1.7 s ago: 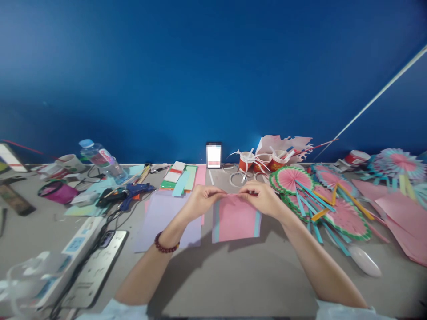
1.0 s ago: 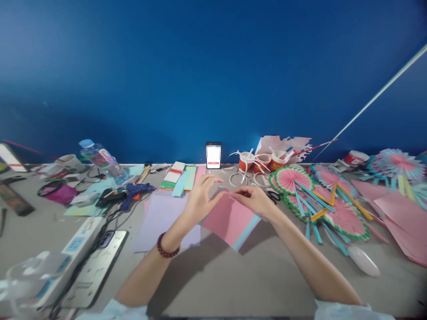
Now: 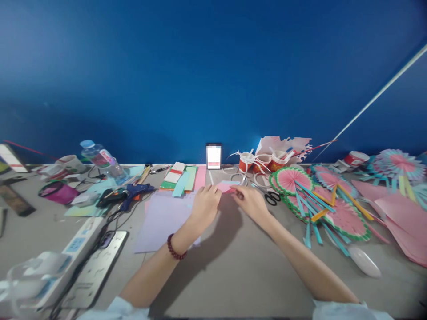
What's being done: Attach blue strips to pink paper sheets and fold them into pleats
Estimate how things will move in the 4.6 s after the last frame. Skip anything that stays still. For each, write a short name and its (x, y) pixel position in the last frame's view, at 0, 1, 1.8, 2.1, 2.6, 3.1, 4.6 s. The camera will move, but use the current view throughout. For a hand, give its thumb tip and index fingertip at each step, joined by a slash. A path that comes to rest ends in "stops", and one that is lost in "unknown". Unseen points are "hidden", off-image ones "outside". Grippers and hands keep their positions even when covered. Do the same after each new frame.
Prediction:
pink paper sheet with blue edge strips: (225, 188) (222, 193) (221, 190) (222, 190) (227, 191) (233, 210) (236, 219)
left hand: (213, 198)/(218, 200) (213, 200)/(216, 204) (224, 206)/(229, 204) (225, 201)/(228, 201) (220, 193)/(224, 189) (235, 197)/(239, 192) (233, 197)/(239, 198)
right hand: (236, 194)/(230, 188) (237, 199)/(233, 201) (237, 200)/(234, 203) (236, 197)/(233, 199) (237, 191)/(231, 183) (236, 194)/(233, 185) (238, 198)/(235, 191)

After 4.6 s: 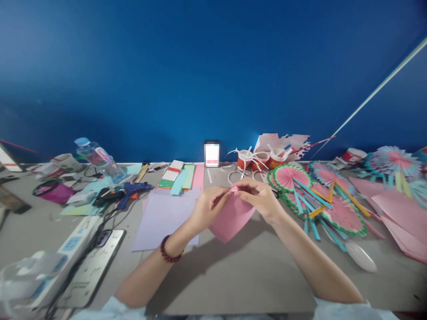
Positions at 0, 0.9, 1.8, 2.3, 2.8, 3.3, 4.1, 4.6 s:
pink paper sheet with blue edge strips: (232, 215) (231, 219) (230, 223) (227, 210) (224, 214) (226, 207) (225, 203) (226, 209)
left hand: (230, 193)/(235, 194) (228, 197)/(233, 198) (230, 196)/(235, 201) (227, 193)/(231, 195) (223, 195)/(229, 196) (226, 195)/(229, 194) (222, 194)/(224, 197) (228, 197)/(228, 196)

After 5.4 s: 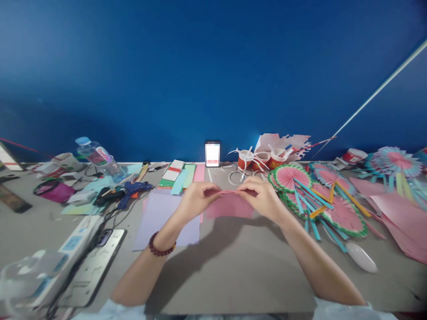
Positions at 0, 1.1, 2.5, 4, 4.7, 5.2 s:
pink paper sheet with blue edge strips: (229, 205) (230, 208) (227, 209) (224, 219) (223, 178) (224, 181)
left hand: (225, 193)/(224, 197) (225, 197)/(225, 190) (225, 198)/(224, 181) (218, 188)/(222, 177) (220, 203)/(225, 199) (206, 187)/(212, 191)
right hand: (236, 191)/(235, 194) (235, 193)/(234, 198) (228, 194)/(225, 197) (226, 197)/(225, 199) (233, 184)/(238, 170) (236, 187)/(230, 181)

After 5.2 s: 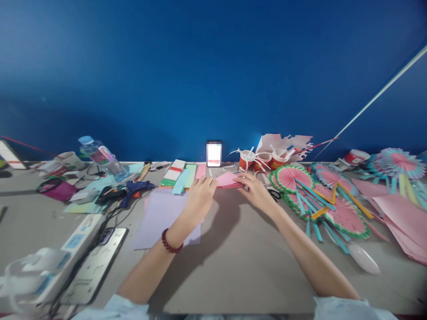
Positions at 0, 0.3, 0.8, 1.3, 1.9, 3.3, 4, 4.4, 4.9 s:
pink paper sheet with blue edge strips: (226, 180) (225, 184) (225, 184) (223, 190) (223, 189) (227, 197) (233, 217) stops
left hand: (209, 187)/(214, 190) (208, 186)/(215, 189) (213, 191)/(217, 192) (214, 197)/(217, 199) (218, 200)/(219, 199) (223, 187)/(231, 184) (232, 192)/(236, 190) (231, 192)/(235, 189) (232, 193)/(235, 192)
right hand: (238, 187)/(233, 181) (237, 187)/(234, 187) (236, 189)/(237, 191) (237, 197)/(235, 198) (237, 197)/(236, 199) (238, 191)/(233, 183) (239, 191)/(238, 185) (240, 190)/(239, 189) (238, 193)/(236, 185)

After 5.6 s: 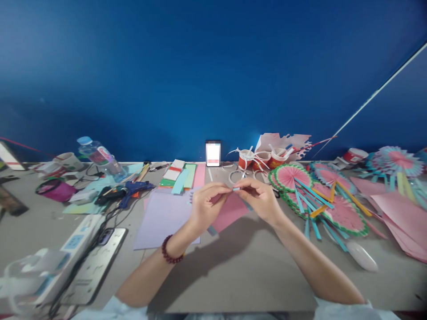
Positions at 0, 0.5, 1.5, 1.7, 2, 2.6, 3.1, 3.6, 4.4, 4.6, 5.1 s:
pink paper sheet with blue edge strips: (230, 210) (230, 212) (228, 200) (227, 202) (226, 207) (230, 212) (228, 204) (227, 202) (227, 200) (227, 198) (229, 197)
left hand: (229, 192)/(233, 193) (229, 193)/(233, 193) (225, 189)/(228, 187) (226, 189)/(228, 189) (226, 189)/(229, 191) (229, 193)/(231, 192) (226, 191)/(226, 193) (225, 192)/(226, 197) (226, 191)/(226, 194) (225, 191)/(225, 194) (226, 192)/(227, 185)

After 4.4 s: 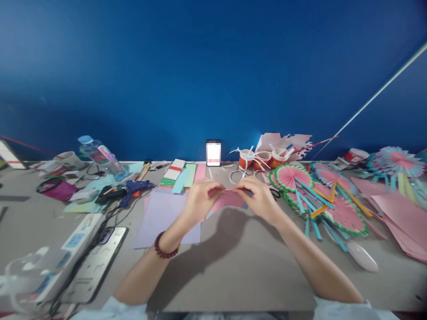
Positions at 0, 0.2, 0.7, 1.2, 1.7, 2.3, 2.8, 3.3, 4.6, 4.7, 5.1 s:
pink paper sheet with blue edge strips: (228, 199) (228, 198) (230, 196) (230, 198) (229, 204) (234, 207) (233, 207) (229, 213) (226, 180) (226, 181) (225, 183)
left hand: (226, 190)/(227, 193) (226, 190)/(226, 194) (227, 191)/(228, 185) (224, 188)/(226, 183) (224, 191)/(227, 191) (224, 190)/(225, 181) (223, 188)/(223, 186) (221, 185)/(226, 174) (211, 189)/(217, 191) (210, 189)/(216, 191) (210, 195)/(215, 194)
right hand: (235, 190)/(233, 193) (234, 190)/(233, 193) (235, 188)/(235, 191) (237, 187)/(235, 191) (233, 191)/(231, 191) (237, 189)/(236, 192) (236, 189)/(235, 193) (233, 195)/(232, 197) (238, 188)/(237, 169) (239, 187)/(234, 173) (237, 185)/(235, 188)

